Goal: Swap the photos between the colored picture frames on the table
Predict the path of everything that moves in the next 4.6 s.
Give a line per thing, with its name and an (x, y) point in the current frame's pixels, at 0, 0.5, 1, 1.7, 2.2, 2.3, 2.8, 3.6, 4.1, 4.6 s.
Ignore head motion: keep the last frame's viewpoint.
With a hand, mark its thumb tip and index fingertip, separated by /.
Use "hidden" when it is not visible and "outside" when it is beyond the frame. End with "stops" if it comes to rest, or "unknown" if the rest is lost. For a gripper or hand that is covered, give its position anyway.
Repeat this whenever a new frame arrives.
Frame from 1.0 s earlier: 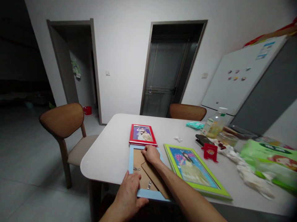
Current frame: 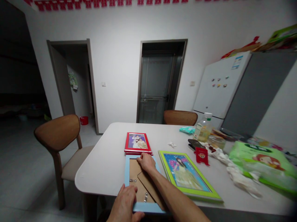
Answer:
light blue picture frame: (143, 182) (144, 175) (174, 163) (182, 168) (185, 168) stops
red picture frame: (137, 142) (137, 142) (137, 142) (137, 142) (137, 142) (137, 144) (136, 159) (142, 177) stops
purple wedding photo with beige back: (137, 142) (137, 142) (137, 142) (137, 142) (137, 141) (137, 143) (137, 157) hidden hidden hidden
left hand: (139, 215)/(140, 191) (147, 205)/(151, 192) (168, 174)/(157, 156) (168, 181)/(162, 167) (136, 159)/(133, 157) (134, 157)/(133, 157) (133, 165)/(132, 161) (150, 204)/(155, 199) (136, 209)/(138, 193) (133, 208)/(136, 189)
right hand: (139, 157)/(141, 159) (160, 158)/(158, 157) (183, 163)/(182, 157) (185, 156)/(184, 152) (140, 152)/(139, 150) (140, 155)/(139, 153) (145, 156)/(144, 149) (156, 175)/(152, 164) (156, 177)/(151, 170) (150, 172)/(147, 168)

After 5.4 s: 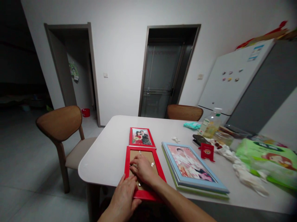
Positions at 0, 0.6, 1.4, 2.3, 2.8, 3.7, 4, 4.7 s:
brown backing board with stand: (144, 171) (140, 170) (145, 170) (109, 166) (106, 166) stops
purple wedding photo with beige back: hidden hidden hidden (144, 170) (143, 171) (130, 161) (123, 167) (124, 169)
left hand: (136, 200)/(141, 181) (135, 200)/(140, 180) (136, 193)/(135, 172) (101, 166)/(102, 160) (121, 174)/(122, 162) (129, 170)/(128, 155) (112, 178)/(112, 168) (114, 183)/(114, 172)
right hand: (133, 165)/(131, 165) (139, 157)/(136, 155) (150, 174)/(147, 163) (158, 167)/(155, 159) (158, 162)/(160, 151) (158, 158)/(158, 149) (160, 164)/(157, 158) (158, 164)/(155, 159)

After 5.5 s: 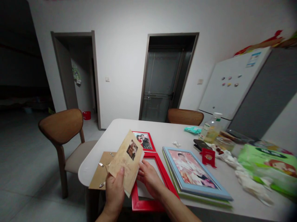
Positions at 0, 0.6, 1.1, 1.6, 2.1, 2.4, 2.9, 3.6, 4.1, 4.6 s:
red picture frame: (151, 179) (151, 180) (151, 179) (147, 176) stops
brown backing board with stand: (105, 170) (105, 170) (105, 170) (105, 170) (107, 164) (128, 175) (149, 178) (147, 175) (149, 179) (146, 178)
purple wedding photo with beige back: (126, 162) (152, 176) (150, 177) (146, 175) (146, 168) (146, 168) hidden hidden hidden hidden
left hand: (123, 167)/(122, 160) (143, 214)/(147, 186) (143, 216)/(149, 193) (112, 201)/(119, 177) (102, 183)/(104, 172) (128, 193)/(130, 177) (141, 197)/(144, 186) (140, 208)/(138, 183) (142, 207)/(140, 185) (140, 207)/(139, 181)
right hand: (139, 162)/(136, 157) (160, 168)/(153, 159) (157, 166)/(157, 165) (139, 171)/(137, 167) (112, 186)/(112, 168) (146, 193)/(139, 175) (157, 192)/(150, 180) (157, 172)/(155, 174) (147, 198)/(144, 199) (139, 174)/(135, 172)

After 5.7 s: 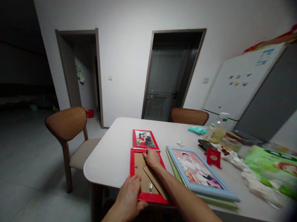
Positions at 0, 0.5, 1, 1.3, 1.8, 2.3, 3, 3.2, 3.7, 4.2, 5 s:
red picture frame: (149, 175) (149, 169) (184, 153) (197, 162) (192, 161) (186, 152) (186, 155) stops
red picture frame: (145, 139) (145, 139) (145, 139) (145, 139) (145, 139) (145, 139) (145, 162) (145, 168) (139, 159) (145, 167) (147, 170)
brown backing board with stand: (147, 173) (151, 168) hidden hidden hidden hidden hidden hidden hidden hidden hidden
brown backing board with stand: hidden hidden hidden hidden hidden hidden hidden hidden (141, 156) (145, 166) (146, 168)
purple wedding photo with beige back: hidden hidden (188, 152) (200, 162) (195, 161) (188, 152) (186, 154) stops
red-dress couple photo with white back: (145, 139) (145, 139) (145, 139) (145, 139) (145, 139) (145, 139) (146, 160) (145, 165) hidden hidden hidden
left hand: (143, 206)/(141, 179) (154, 193)/(157, 179) (190, 164)/(172, 146) (199, 181)/(188, 167) (194, 184)/(187, 164) (176, 168)/(170, 148) (156, 196)/(152, 173) (152, 196)/(156, 192) (133, 163)/(128, 151) (134, 187)/(130, 172) (137, 194)/(136, 187)
right hand: (145, 152)/(146, 154) (168, 155)/(164, 154) (204, 160)/(201, 149) (214, 163)/(210, 156) (217, 164)/(217, 161) (209, 155)/(209, 151) (169, 164)/(165, 158) (169, 165)/(164, 159) (146, 166)/(143, 158) (151, 179)/(146, 171) (146, 182)/(143, 182)

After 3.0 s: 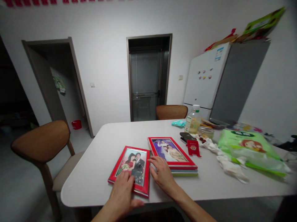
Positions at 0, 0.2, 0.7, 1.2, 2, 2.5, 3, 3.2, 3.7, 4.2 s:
red picture frame: (132, 168) (131, 175) (123, 167) (131, 175) (132, 177) stops
brown backing board with stand: hidden hidden (111, 170) (118, 178) (116, 180) (120, 179) (119, 182) (120, 183) (117, 181) (116, 181)
left hand: (141, 204)/(136, 180) (137, 206)/(141, 200) (110, 176)/(106, 163) (118, 201)/(113, 184) (122, 209)/(120, 201) (122, 209)/(120, 201) (121, 212)/(118, 203) stops
right hand: (152, 166)/(147, 161) (150, 168)/(146, 162) (127, 175)/(124, 166) (135, 186)/(130, 179) (130, 192)/(126, 193) (120, 172)/(120, 172) (145, 173)/(141, 174) (142, 170)/(140, 173) (141, 170)/(137, 171) (136, 164)/(135, 167)

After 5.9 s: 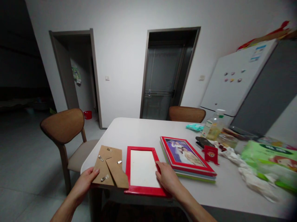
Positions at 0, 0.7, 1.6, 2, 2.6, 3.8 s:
brown backing board with stand: (110, 166) (101, 168) stops
red-dress couple photo with white back: (143, 168) (143, 161) (124, 168) (124, 168) (136, 162) (142, 169)
left hand: (103, 169)/(103, 171) (149, 183)/(148, 165) (110, 178)/(110, 171) (125, 189)/(128, 171) (128, 165)/(127, 157) (138, 189)/(141, 177)
right hand: (158, 170)/(156, 163) (154, 160)/(160, 148) (158, 170)/(156, 166) (135, 166)/(135, 156) (146, 162)/(143, 154) (151, 162)/(152, 158)

